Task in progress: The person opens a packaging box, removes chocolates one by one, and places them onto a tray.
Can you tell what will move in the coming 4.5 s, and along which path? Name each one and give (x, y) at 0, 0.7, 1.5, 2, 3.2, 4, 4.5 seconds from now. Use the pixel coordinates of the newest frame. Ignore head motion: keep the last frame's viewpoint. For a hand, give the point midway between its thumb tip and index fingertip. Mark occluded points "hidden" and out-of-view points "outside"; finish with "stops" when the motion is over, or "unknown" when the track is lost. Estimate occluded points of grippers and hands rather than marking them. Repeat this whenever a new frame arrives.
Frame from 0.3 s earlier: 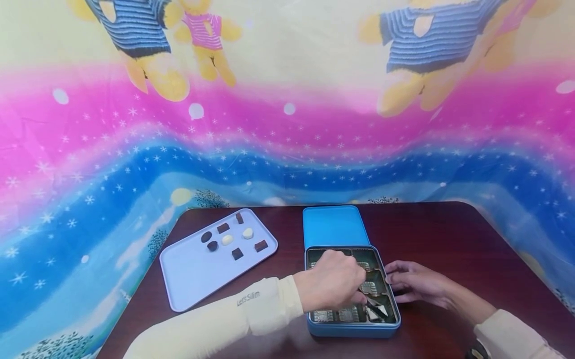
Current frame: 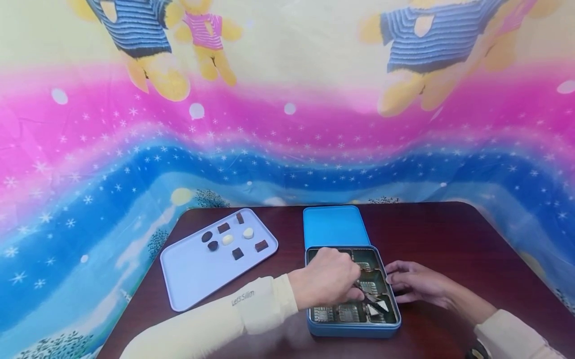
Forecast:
metal tongs: (367, 298) (361, 289) (346, 271) (328, 259) (286, 238) (253, 234) (237, 235)
white rectangular chocolate: (378, 308) (379, 298) (367, 277) (349, 262) (309, 236) (276, 231) (259, 229)
left hand: (359, 293) (349, 289) (332, 273) (315, 261) (276, 245) (244, 242) (228, 243)

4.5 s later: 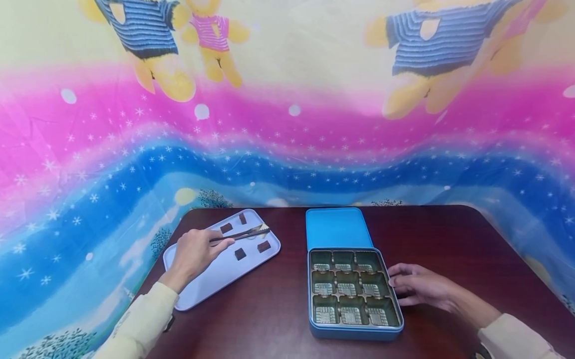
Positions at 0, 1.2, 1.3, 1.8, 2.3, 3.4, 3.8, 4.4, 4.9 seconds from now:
metal tongs: (240, 235) (207, 251) (206, 252) (201, 257) (200, 260) (244, 256) (258, 271) (267, 277) (270, 281)
white rectangular chocolate: (262, 229) (229, 245) (228, 247) (223, 254) stops
left hand: (231, 243) (198, 261) (197, 262) (192, 267) (191, 269) (233, 270) (251, 282) (256, 291) (258, 293)

